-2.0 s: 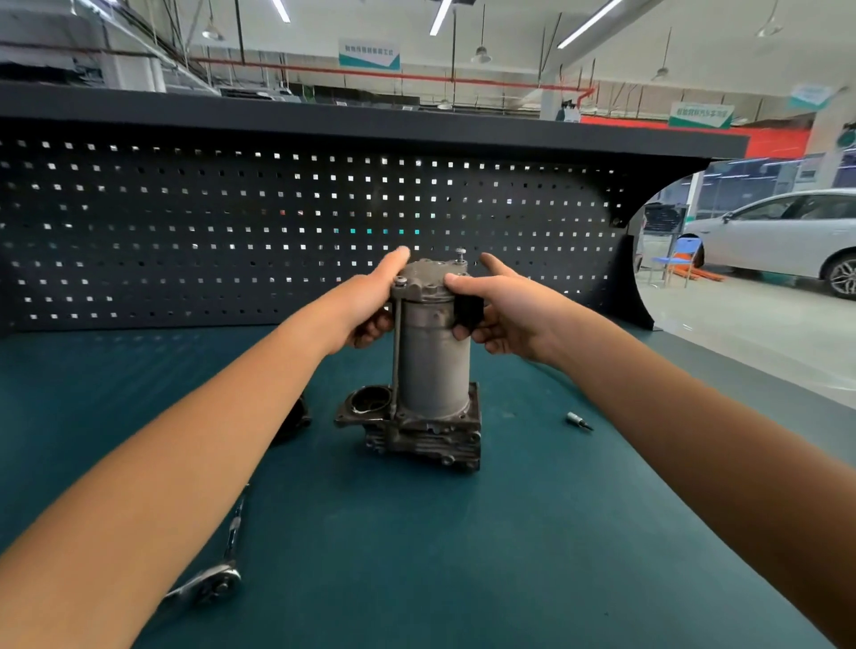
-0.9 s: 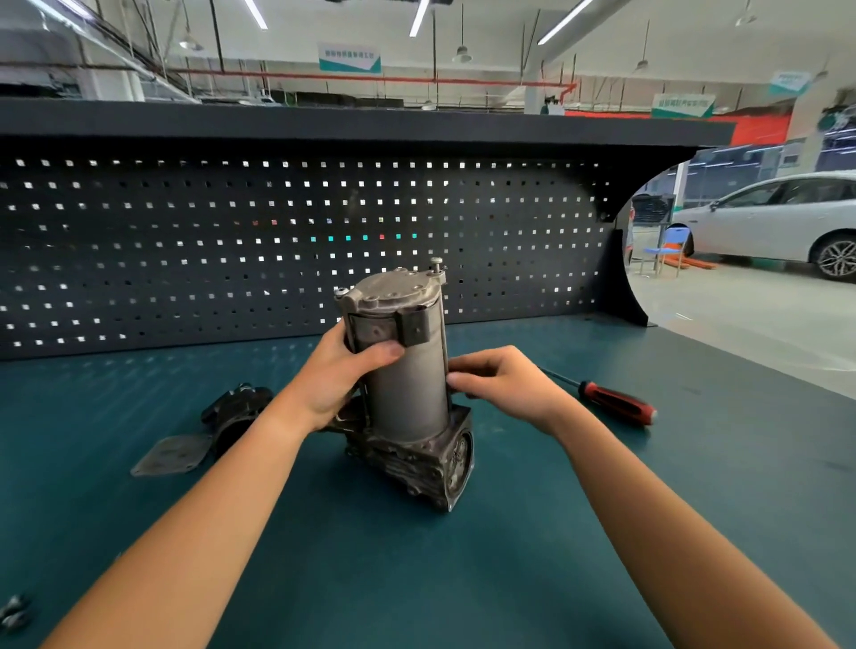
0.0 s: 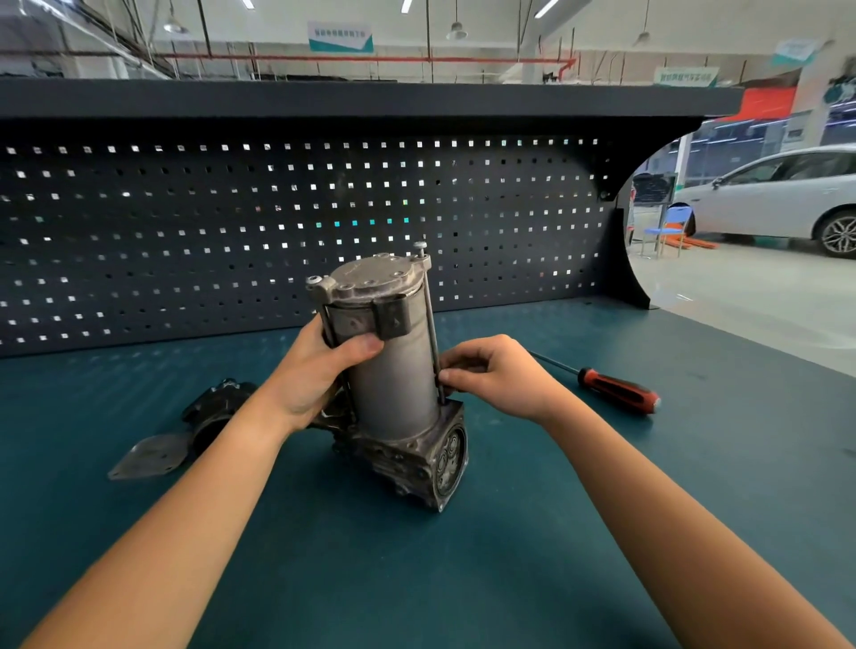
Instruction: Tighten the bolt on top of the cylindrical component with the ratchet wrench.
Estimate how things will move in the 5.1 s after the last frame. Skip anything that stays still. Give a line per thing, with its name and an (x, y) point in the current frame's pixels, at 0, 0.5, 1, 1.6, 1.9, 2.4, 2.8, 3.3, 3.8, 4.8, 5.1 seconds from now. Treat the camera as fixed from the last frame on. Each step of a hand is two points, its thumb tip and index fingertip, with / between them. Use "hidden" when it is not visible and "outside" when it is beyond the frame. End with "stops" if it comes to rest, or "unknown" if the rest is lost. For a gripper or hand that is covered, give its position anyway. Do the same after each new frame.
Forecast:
gray metal cylindrical component with finned base: (393, 384) (394, 386) (404, 378) stops
long steel through bolt: (321, 301) (321, 301) (321, 301) (349, 357) (347, 358) (353, 356) (357, 356) (369, 364) stops
long steel through bolt: (431, 324) (431, 320) (426, 248) stops
left hand: (381, 348)/(383, 310) (400, 354)/(382, 307) (422, 342)/(385, 291) (366, 407)/(362, 413) (364, 402)/(360, 407) (369, 400)/(364, 408) (365, 403)/(364, 412) (361, 343)/(352, 277) (372, 304)/(379, 254) (384, 261)/(409, 280) (381, 263)/(407, 275)
right hand: (440, 372)/(435, 368) (438, 381)/(428, 345) (381, 420)/(405, 342) (378, 417)/(404, 346) (379, 418)/(404, 346) (382, 415)/(402, 347) (381, 415)/(402, 344) (396, 420)/(398, 352) (395, 416)/(399, 351) (385, 413)/(455, 253) (384, 347)/(396, 265)

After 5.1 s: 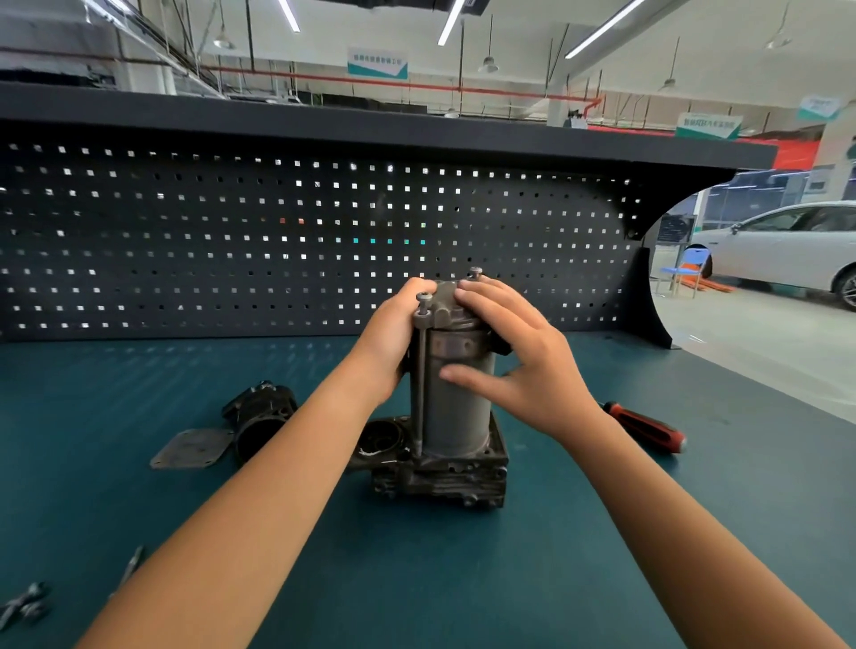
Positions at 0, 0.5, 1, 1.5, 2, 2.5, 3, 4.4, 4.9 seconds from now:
ratchet wrench with extension bar: outside outside outside outside outside (179, 647) (162, 60) (360, 65) hidden
left hand: (436, 285)/(459, 298) (431, 283)/(457, 277) (433, 282)/(459, 278) (380, 256)/(412, 265) outside/(76, 622) outside (27, 98)/(61, 202) (271, 50)/(193, 139) unknown
right hand: (439, 365)/(455, 289) (441, 359)/(460, 291) (438, 348)/(452, 296) (437, 349)/(431, 299) (434, 357)/(438, 299) (419, 339)/(403, 264) (409, 328)/(405, 264) (404, 338)/(411, 284) unknown

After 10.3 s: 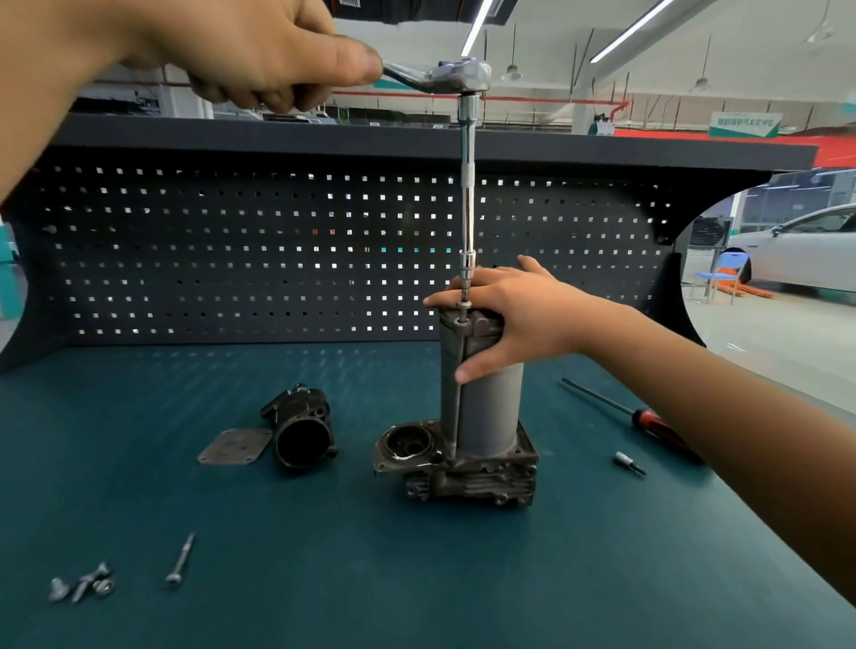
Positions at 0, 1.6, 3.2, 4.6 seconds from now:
ratchet wrench with extension bar: (459, 78) (468, 76) (444, 83) (443, 63)
left hand: (387, 56)/(322, 87) (391, 56)/(319, 88) (366, 64)/(288, 116) (348, 28)/(287, 84)
right hand: (449, 376)/(420, 294) (455, 252)/(442, 250) (495, 281)/(468, 279) (477, 298)/(451, 258)

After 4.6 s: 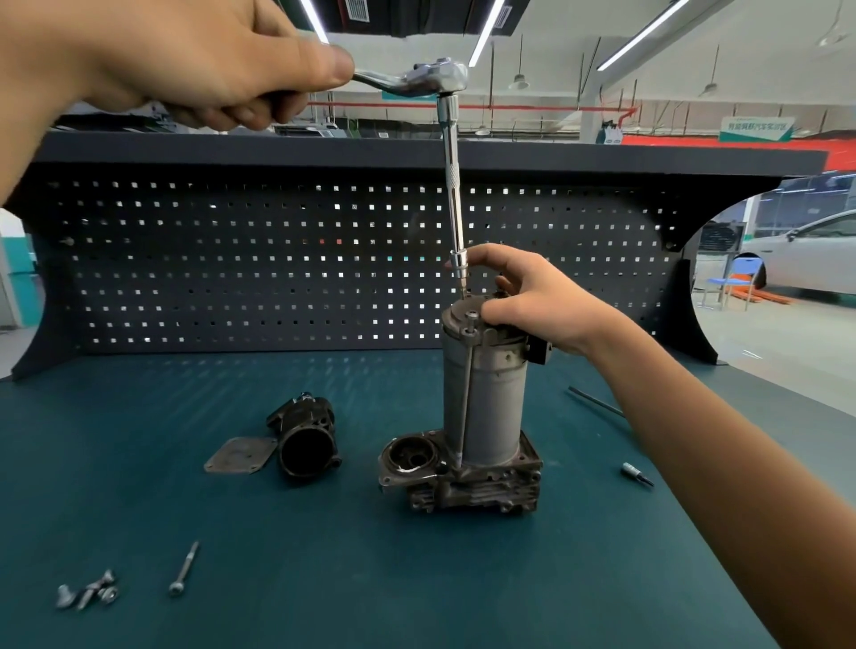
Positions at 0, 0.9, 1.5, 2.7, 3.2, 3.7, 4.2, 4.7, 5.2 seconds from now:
ratchet wrench with extension bar: (439, 79) (436, 79) (444, 94) (431, 99) (429, 88) (428, 101) (430, 98) (441, 100) (440, 122)
left hand: (345, 48)/(286, 103) (345, 58)/(273, 123) (358, 77)/(282, 139) (355, 92)/(292, 155) (346, 82)/(282, 146) (351, 95)/(285, 164) (353, 90)/(281, 158) (361, 87)/(282, 151) (369, 99)/(283, 164)
right hand: (478, 307)/(450, 268) (481, 292)/(453, 278) (485, 297)/(453, 288) (480, 361)/(481, 318) (475, 358)/(494, 246) (482, 356)/(475, 307) (478, 363)/(464, 314) (474, 360)/(466, 309) (465, 358)/(455, 309)

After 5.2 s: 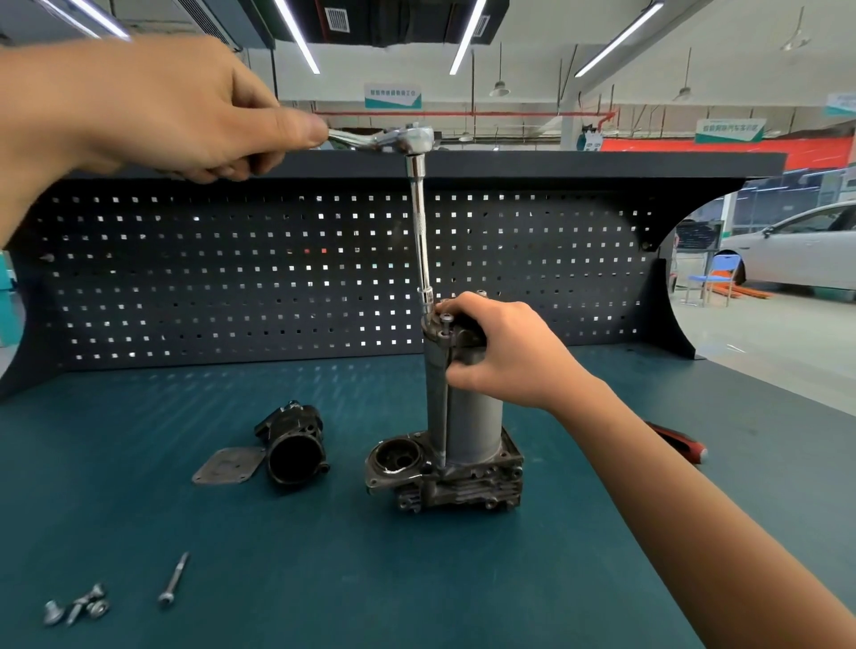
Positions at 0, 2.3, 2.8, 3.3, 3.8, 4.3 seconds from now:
ratchet wrench with extension bar: (408, 141) hidden (429, 121) hidden hidden hidden
right hand: (445, 361)/(434, 314) (439, 394)/(448, 289) (436, 388)/(442, 293) unknown

